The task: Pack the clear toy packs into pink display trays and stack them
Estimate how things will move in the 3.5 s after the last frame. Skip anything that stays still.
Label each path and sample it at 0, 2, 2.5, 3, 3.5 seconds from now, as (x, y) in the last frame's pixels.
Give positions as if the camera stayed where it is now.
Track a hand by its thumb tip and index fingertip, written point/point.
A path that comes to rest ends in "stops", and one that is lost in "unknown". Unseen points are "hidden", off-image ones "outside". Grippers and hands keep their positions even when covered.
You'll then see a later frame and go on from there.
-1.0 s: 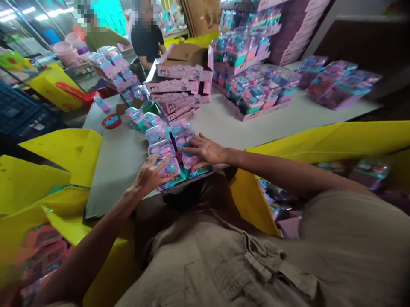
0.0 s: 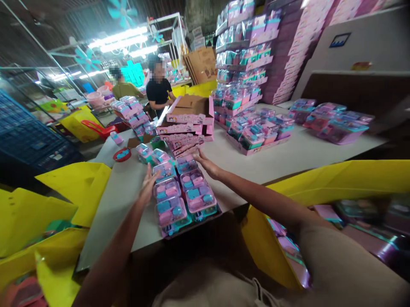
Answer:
pink display tray filled with toy packs: (183, 192) (281, 111) (265, 111) (271, 111) (271, 111)
teal toy pack with clear lid: (173, 217) (262, 106) (259, 117) stops
left hand: (162, 169)/(157, 162) (236, 113)/(243, 113) (236, 113)/(237, 117) (242, 131)/(237, 128) (190, 159)/(191, 159)
right hand: (192, 154)/(196, 148) (323, 107)/(310, 108) unknown

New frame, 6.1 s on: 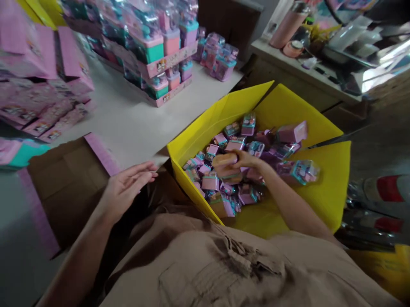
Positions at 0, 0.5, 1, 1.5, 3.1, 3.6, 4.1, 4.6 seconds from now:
pink display tray with brown cardboard base: (69, 189) (69, 189) (69, 189) (69, 189) (92, 189) (77, 193) stops
purple toy pack with clear lid: (226, 166) (122, 187) (114, 197) (108, 200) hidden (68, 160) stops
purple toy pack with clear lid: hidden hidden hidden hidden hidden hidden (211, 182) (151, 178)
left hand: (153, 171)/(154, 164) (106, 202)/(111, 167) (86, 222)/(90, 189) (90, 216)/(92, 191) unknown
right hand: (228, 168)/(226, 155) (160, 168)/(147, 148) (124, 179)/(116, 173) (107, 206)/(114, 162) (106, 167)/(101, 152) (215, 173)/(216, 168) (204, 169)/(208, 166) (153, 175)/(140, 145)

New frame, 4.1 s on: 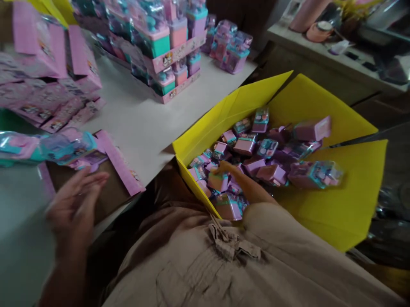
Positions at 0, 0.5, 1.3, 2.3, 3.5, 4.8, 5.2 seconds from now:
pink display tray with brown cardboard base: (99, 181) (99, 181) (99, 181) (115, 182) (121, 183) (116, 188) (111, 188)
purple toy pack with clear lid: (76, 149) (76, 149) (76, 149) (76, 149) (76, 149) (90, 150) (82, 152)
purple toy pack with clear lid: (218, 179) (149, 181) (85, 228) hidden (43, 180) (35, 175) (35, 175)
left hand: (103, 181)/(89, 163) (142, 189)/(130, 153) (56, 198)/(89, 189) (53, 192)/(66, 187) (60, 193)/(68, 184) (88, 161)/(78, 137) (77, 163)/(66, 141)
right hand: (211, 166)/(215, 163) (155, 175)/(143, 143) (76, 233)/(15, 239) unknown

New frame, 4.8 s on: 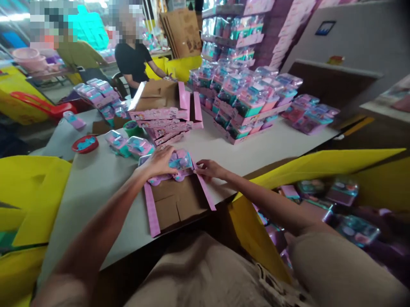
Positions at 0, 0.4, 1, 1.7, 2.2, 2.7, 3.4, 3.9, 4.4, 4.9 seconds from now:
purple toy pack with clear lid: (180, 163) (179, 163) (176, 165) (172, 156) (173, 157) (175, 158) (175, 162) stops
left hand: (176, 170)/(178, 152) (173, 170)/(174, 153) (170, 169)/(170, 153) (170, 161)/(165, 144) (172, 161)/(170, 144) (173, 161)/(173, 141) (156, 165)/(150, 148) (145, 189)/(146, 184) (153, 176)/(142, 150) (152, 169)/(139, 151)
right hand: (194, 171)/(195, 165) (197, 172)/(194, 165) (185, 157)/(186, 156) (189, 158)/(185, 157) (188, 162)/(186, 156) (179, 155)/(185, 157) (193, 177)/(198, 173) (155, 174)/(140, 158) (171, 170)/(157, 148) (169, 170)/(157, 144)

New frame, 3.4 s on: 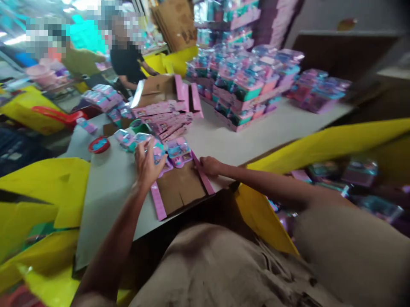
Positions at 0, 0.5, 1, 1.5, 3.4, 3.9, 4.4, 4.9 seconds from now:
purple toy pack with clear lid: (152, 153) (157, 163) stops
pink toy pack with clear lid: hidden hidden hidden hidden hidden outside (69, 200) (101, 191)
left hand: (161, 157)/(154, 142) (154, 181)/(154, 177) (159, 168)/(147, 146) (159, 162)/(145, 147) unknown
right hand: (197, 166)/(201, 163) (162, 167)/(147, 153) (176, 162)/(161, 143) (174, 162)/(161, 139) (145, 228)/(122, 226) (12, 303)/(10, 290) (58, 183)/(53, 171) (107, 182)/(100, 163)

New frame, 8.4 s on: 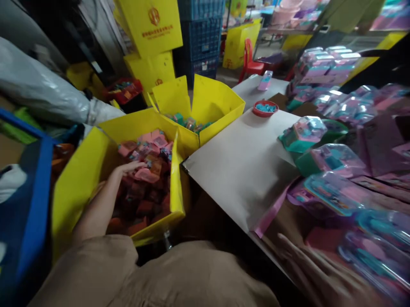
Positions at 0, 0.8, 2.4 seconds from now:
pink toy pack with clear lid: (147, 172) (318, 195) (307, 252)

